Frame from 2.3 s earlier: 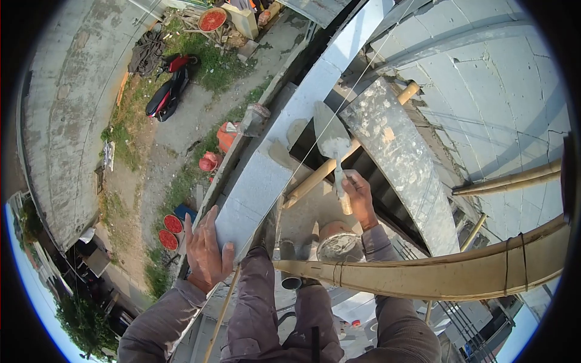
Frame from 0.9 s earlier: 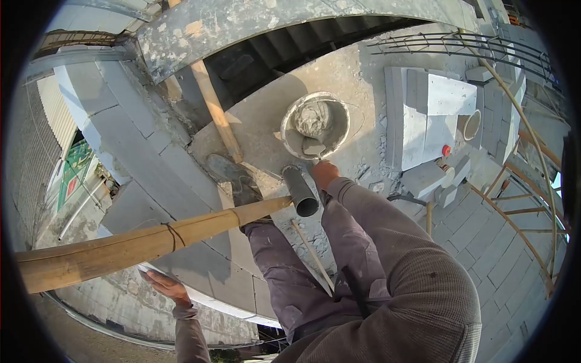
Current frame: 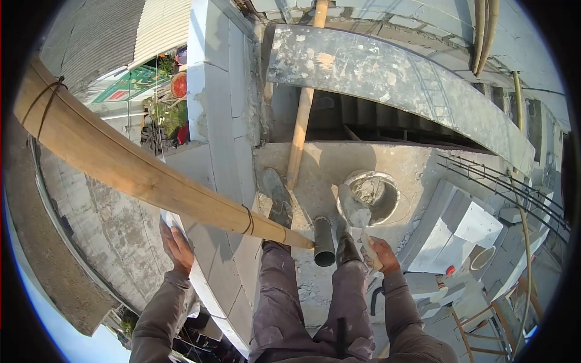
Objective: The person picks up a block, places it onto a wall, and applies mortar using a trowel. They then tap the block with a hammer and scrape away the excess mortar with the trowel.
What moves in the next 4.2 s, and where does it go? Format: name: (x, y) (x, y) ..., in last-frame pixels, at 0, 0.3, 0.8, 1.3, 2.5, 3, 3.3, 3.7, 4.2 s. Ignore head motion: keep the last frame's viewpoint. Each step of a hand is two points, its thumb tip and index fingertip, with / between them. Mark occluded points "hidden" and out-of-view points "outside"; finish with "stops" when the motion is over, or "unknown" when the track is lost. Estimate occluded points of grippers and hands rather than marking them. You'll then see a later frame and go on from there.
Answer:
pointed steel trowel with wooden handle: (359, 221) (285, 115) (209, 34) (234, 82) (235, 44) (212, 42) (215, 119) (221, 121) (202, 39)
left hand: (174, 232)/(161, 219) (172, 230)/(159, 217) (169, 226)/(157, 211) (173, 227)/(158, 211) (170, 228)/(156, 211) (171, 227)/(154, 209) (172, 228)/(149, 207) (173, 228)/(155, 208) (170, 225)/(156, 208)
right hand: (370, 242)/(361, 240) (281, 151)/(279, 141) (222, 57)/(221, 46) (252, 92)/(244, 81) (260, 44)/(250, 37) (237, 60)/(234, 48) (237, 130)/(228, 117) (246, 114)/(230, 105) (229, 35)/(220, 30)

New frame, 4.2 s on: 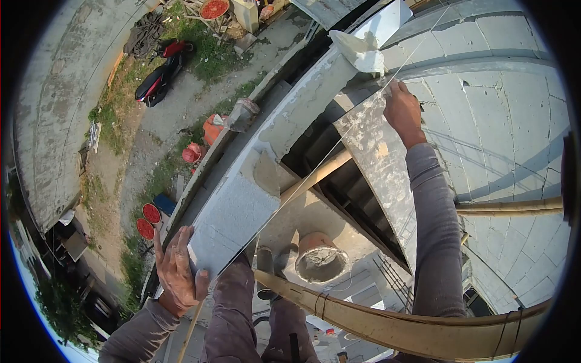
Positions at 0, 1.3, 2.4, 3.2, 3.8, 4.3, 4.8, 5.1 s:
pointed steel trowel with wooden handle: (367, 60) (293, 168) (297, 151) (329, 177) (353, 107) (391, 49) (380, 159) (341, 290)
left hand: (205, 266)/(183, 226) (204, 266)/(185, 227) (205, 265)/(186, 227) (202, 267)/(184, 228) (206, 267)/(186, 228) (206, 266)/(188, 227) (205, 273)/(185, 235) (214, 278)/(198, 253)
right hand: (392, 98)/(390, 81) (316, 210)/(310, 195) (321, 183)/(322, 162) (352, 198)/(351, 181) (376, 132)/(374, 115) (392, 77)/(398, 68) (372, 184)/(381, 175) (330, 303)/(330, 301)

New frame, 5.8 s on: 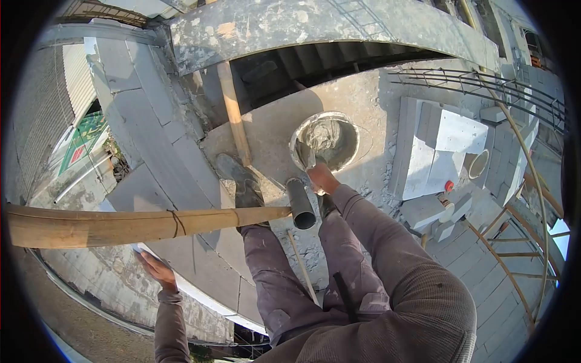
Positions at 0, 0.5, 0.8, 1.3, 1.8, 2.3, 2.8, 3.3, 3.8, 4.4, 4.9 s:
pointed steel trowel with wooden handle: (309, 158) (308, 168) (250, 137) (109, 30) (107, 29) (124, 63) (141, 76) (195, 123) (329, 169) (321, 166) (321, 166)
left hand: (143, 254)/(136, 247) (143, 255)/(136, 248) (146, 254)/(136, 247) (142, 252)/(126, 244) (140, 251)/(127, 242) (138, 251)/(127, 242) (141, 252)/(127, 243) (142, 254)/(127, 245) (145, 253)/(135, 246) (140, 263)/(130, 257) (399, 228)/(394, 212)
right hand: (307, 174)/(310, 175) (307, 185)/(310, 194) (246, 167)/(249, 171) (111, 50)/(108, 42) (107, 46)/(104, 39) (122, 63)/(111, 63) (141, 90)/(131, 84) (195, 141)/(186, 130) (327, 205)/(333, 196) (381, 239)/(381, 243) (453, 150)/(438, 152)

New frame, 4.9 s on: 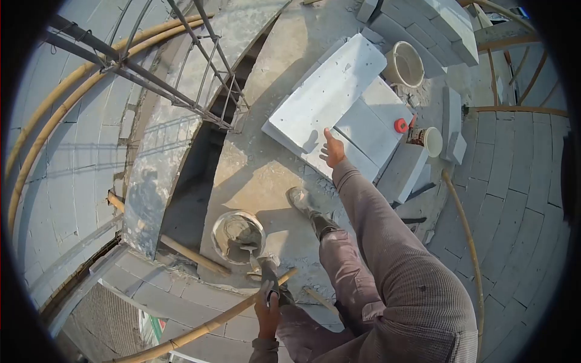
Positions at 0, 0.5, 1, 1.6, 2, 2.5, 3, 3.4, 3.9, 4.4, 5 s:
large pale lightweight concrete block: (327, 93) (331, 93) (423, 157) (419, 265) (332, 362) outside outside outside outside outside (130, 339)
left hand: (274, 295)/(267, 282) (295, 124)/(274, 123) (417, 201)/(399, 198) (407, 282)/(378, 279) outside outside outside outside outside outside (163, 357)/(161, 352)
right hand: (325, 128)/(326, 139) (328, 126)/(325, 139) (445, 175)/(443, 195) (450, 268)/(437, 273) outside unknown

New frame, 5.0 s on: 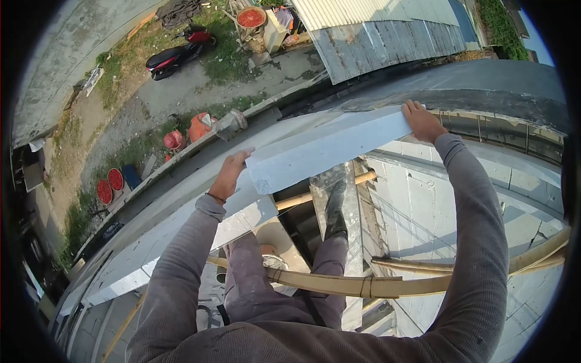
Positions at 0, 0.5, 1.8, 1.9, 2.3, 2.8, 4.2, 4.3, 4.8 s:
large pale lightweight concrete block: (325, 150) (337, 155) (332, 156) (331, 156) (327, 158) (342, 152) (357, 151) (362, 154) (345, 157)
left hand: (247, 153)/(255, 154) (273, 163)/(272, 169) (275, 173)/(270, 174) (275, 174)/(270, 175) (273, 177)/(268, 175) (303, 172)/(297, 154) (309, 185)/(309, 173) (339, 161)/(334, 154) (347, 153)/(329, 149)
right hand: (414, 129)/(405, 107) (416, 136)/(408, 116) (395, 129)/(390, 120) (393, 129)/(389, 120) (395, 130)/(391, 122) (391, 131)/(387, 120) (425, 310)/(436, 298) (408, 272)/(410, 269) (314, 224)/(309, 226)

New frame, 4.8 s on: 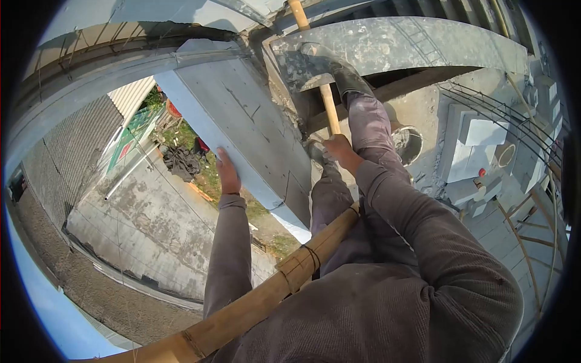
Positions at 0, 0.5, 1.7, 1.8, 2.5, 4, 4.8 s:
large pale lightweight concrete block: (231, 127) (228, 131) (221, 156) (223, 154) (236, 153) (274, 143) (243, 165)
hatchet-style hammer: hidden hidden hidden hidden hidden (435, 202) (416, 174)
left hand: (219, 148)/(228, 146) (261, 196)/(266, 188) (270, 209)/(266, 202) (271, 207)/(268, 201) (272, 203)/(274, 198) (286, 200)/(271, 201) (262, 201)/(269, 189)
right hand: (321, 142)/(324, 145) (336, 144)/(335, 144) (432, 217)/(431, 213) (432, 225)/(429, 222) (425, 262)/(426, 261) (433, 186)/(434, 187) (414, 177)/(413, 180)

